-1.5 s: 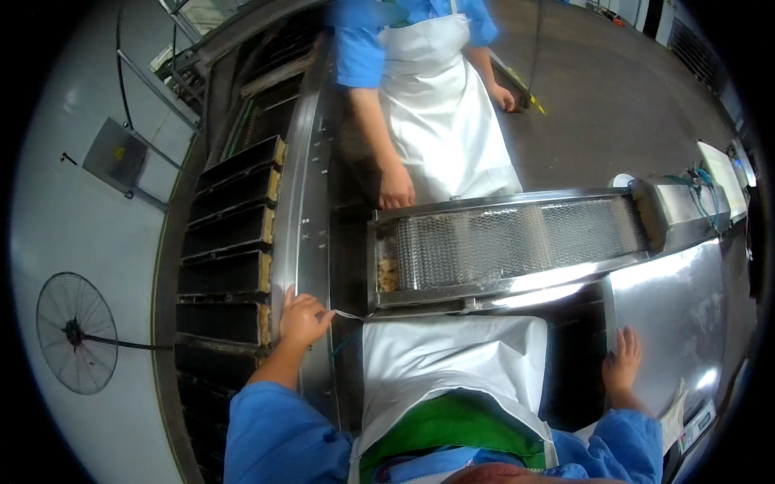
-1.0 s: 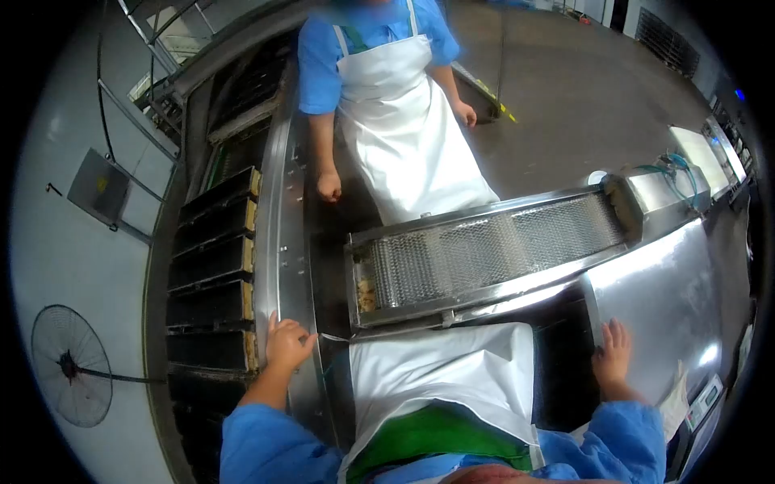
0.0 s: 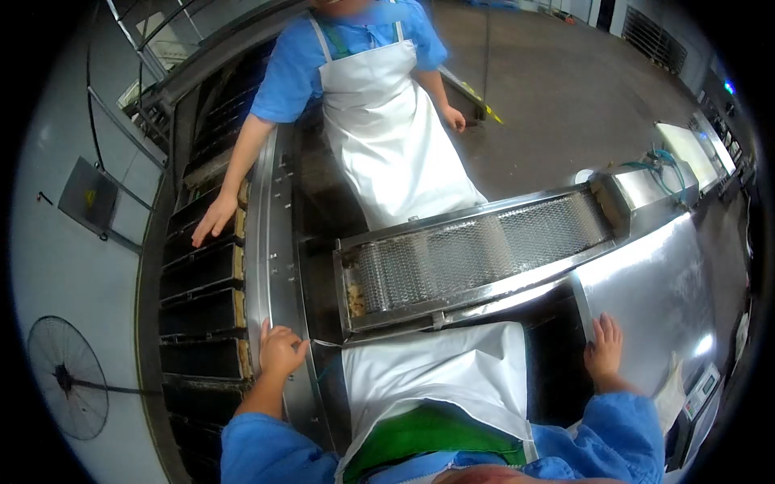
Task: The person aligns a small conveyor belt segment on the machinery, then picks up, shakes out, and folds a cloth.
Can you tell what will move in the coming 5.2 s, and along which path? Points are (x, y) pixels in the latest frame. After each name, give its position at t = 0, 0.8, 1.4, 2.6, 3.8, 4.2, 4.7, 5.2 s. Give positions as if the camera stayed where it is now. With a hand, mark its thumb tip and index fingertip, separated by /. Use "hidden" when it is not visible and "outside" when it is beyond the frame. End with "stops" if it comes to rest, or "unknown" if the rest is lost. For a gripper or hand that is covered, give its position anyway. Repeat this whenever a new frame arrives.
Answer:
left hand: (305, 342)/(298, 345) (306, 343)/(295, 321) (302, 335)/(291, 313) (300, 320)/(288, 297) (300, 321)/(292, 316) stops

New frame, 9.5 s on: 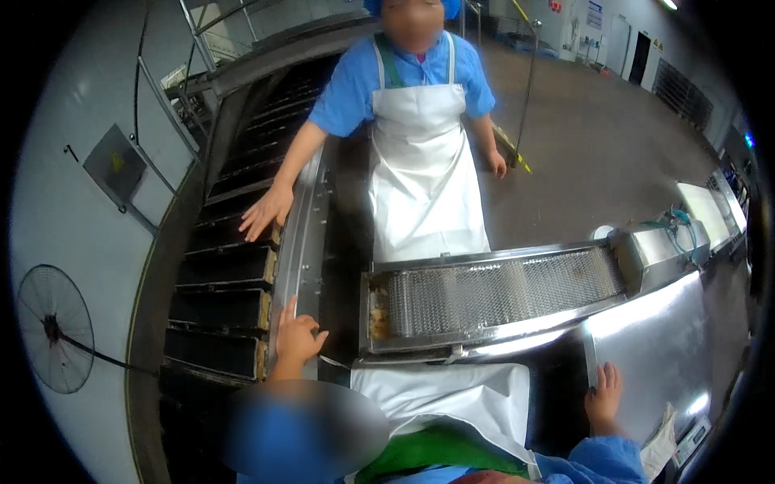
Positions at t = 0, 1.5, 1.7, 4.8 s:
left hand: (324, 332)/(315, 328) (324, 331)/(314, 327) (326, 334)/(316, 328) (320, 386)/(323, 369)

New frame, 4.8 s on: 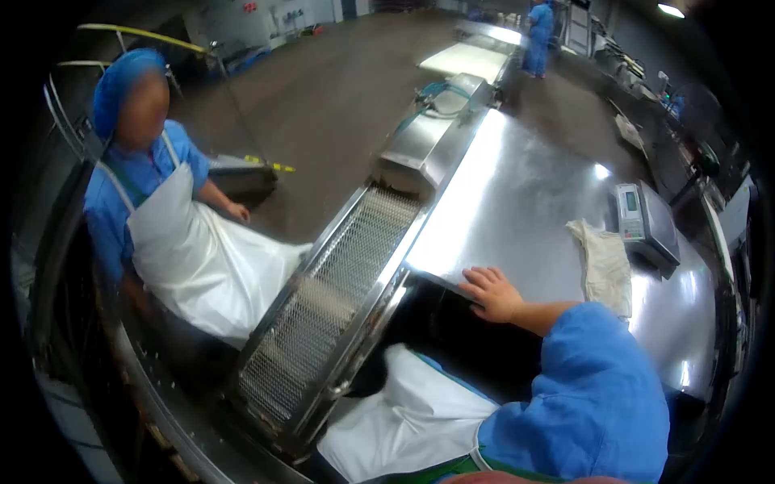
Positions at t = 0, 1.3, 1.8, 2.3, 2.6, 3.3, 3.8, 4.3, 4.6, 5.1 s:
right hand: (476, 305)/(463, 283) (426, 369)/(433, 359) (432, 364)/(438, 360) (469, 332)/(473, 333) (431, 371)/(428, 368) (450, 366)/(446, 363) (388, 413)/(371, 387) (410, 379)/(409, 372) (438, 373)/(445, 358) (428, 358)/(440, 351)

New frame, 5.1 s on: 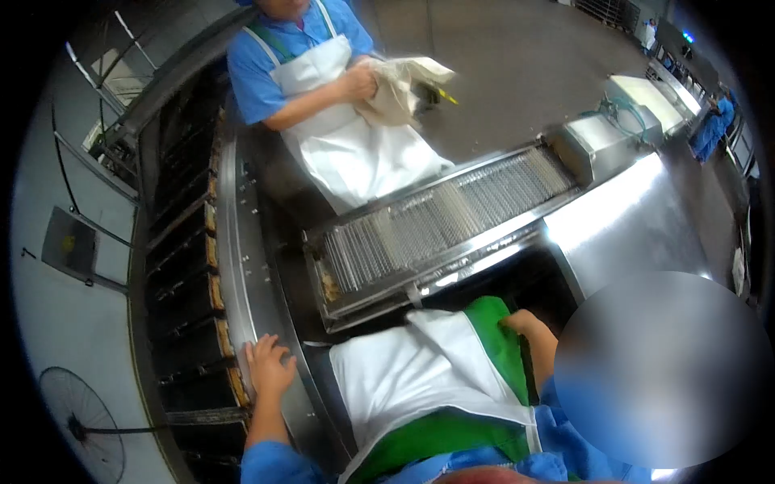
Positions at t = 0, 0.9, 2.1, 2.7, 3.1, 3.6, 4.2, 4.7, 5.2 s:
right hand: (498, 322)/(509, 324) (509, 325)/(503, 334) (516, 286)/(507, 293) (546, 317)/(527, 319) (684, 439)/(648, 437) (612, 470)/(598, 462) (606, 474)/(600, 470) (616, 477)/(616, 477) (625, 469)/(635, 473)

